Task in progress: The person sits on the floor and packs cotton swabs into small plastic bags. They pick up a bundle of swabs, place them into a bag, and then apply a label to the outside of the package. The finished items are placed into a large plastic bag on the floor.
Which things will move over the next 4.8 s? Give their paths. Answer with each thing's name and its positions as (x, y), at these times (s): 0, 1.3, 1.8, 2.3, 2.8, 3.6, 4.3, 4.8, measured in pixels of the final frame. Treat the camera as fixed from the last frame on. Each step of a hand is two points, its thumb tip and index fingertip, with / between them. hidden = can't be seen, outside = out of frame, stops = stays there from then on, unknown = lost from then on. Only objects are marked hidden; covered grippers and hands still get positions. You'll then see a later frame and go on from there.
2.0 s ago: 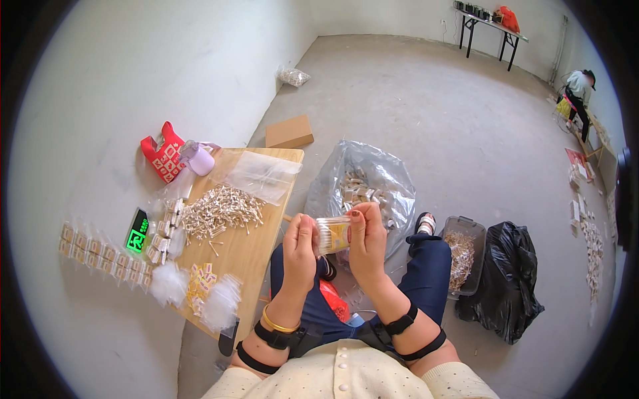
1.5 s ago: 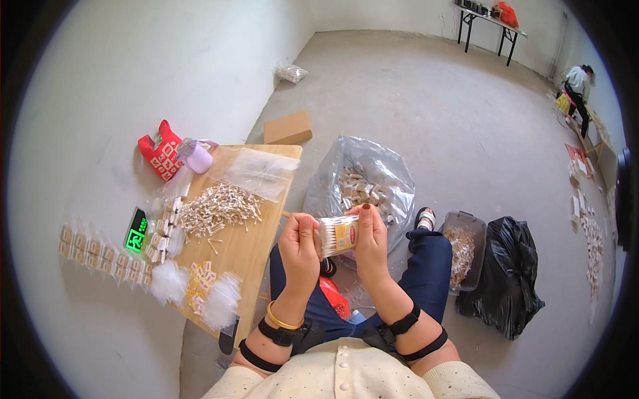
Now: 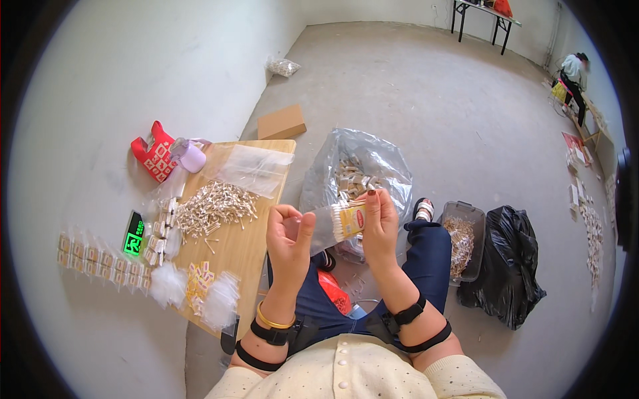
bundle of cotton swabs: (349, 219) (279, 252) (285, 261) (292, 261) (380, 216) (464, 255) hidden hidden
yellow paper label: (352, 219) (275, 253) (279, 259) (285, 252) (235, 253) (242, 255) stops
left hand: (301, 212)/(295, 223) (283, 259)/(266, 241) (274, 253)/(272, 249) (284, 250)/(282, 251) (232, 253)/(227, 252) (293, 252)/(286, 238) (300, 238)/(300, 234) (300, 237)/(300, 232)
right hand: (376, 192)/(363, 204) (284, 226)/(289, 234) (284, 236)/(289, 244) (294, 234)/(299, 244) (396, 197)/(387, 206) (474, 240)/(474, 245) (368, 232)/(366, 235) (358, 244)/(368, 245)

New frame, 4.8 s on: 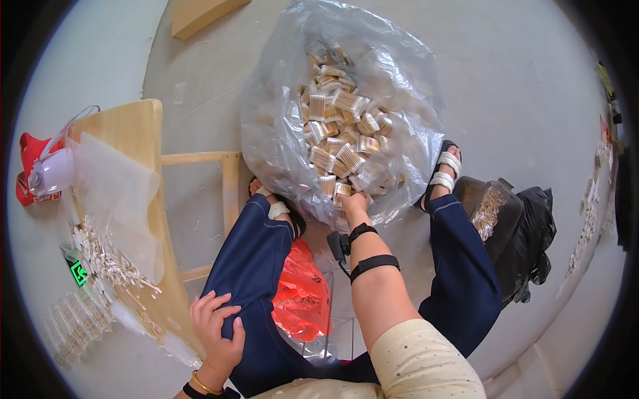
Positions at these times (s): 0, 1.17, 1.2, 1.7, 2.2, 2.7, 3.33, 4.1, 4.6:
packet of cotton swabs: hidden (335, 156) (335, 154) (208, 289) (160, 367) (177, 398) outside outside outside
bunch of cotton swab packets: (342, 192) hidden hidden (247, 344) (182, 329) (170, 321) stops
left hand: (238, 321)/(237, 312) (239, 319)/(239, 311) (239, 318)/(238, 311) (225, 340)/(221, 326) (152, 367)/(149, 355) outside/(155, 380) outside outside outside
right hand: (339, 193)/(353, 191) (332, 168)/(342, 155) (330, 166)/(341, 153) (257, 320)/(241, 278) (179, 320)/(183, 296) (160, 351)/(165, 340) outside outside outside

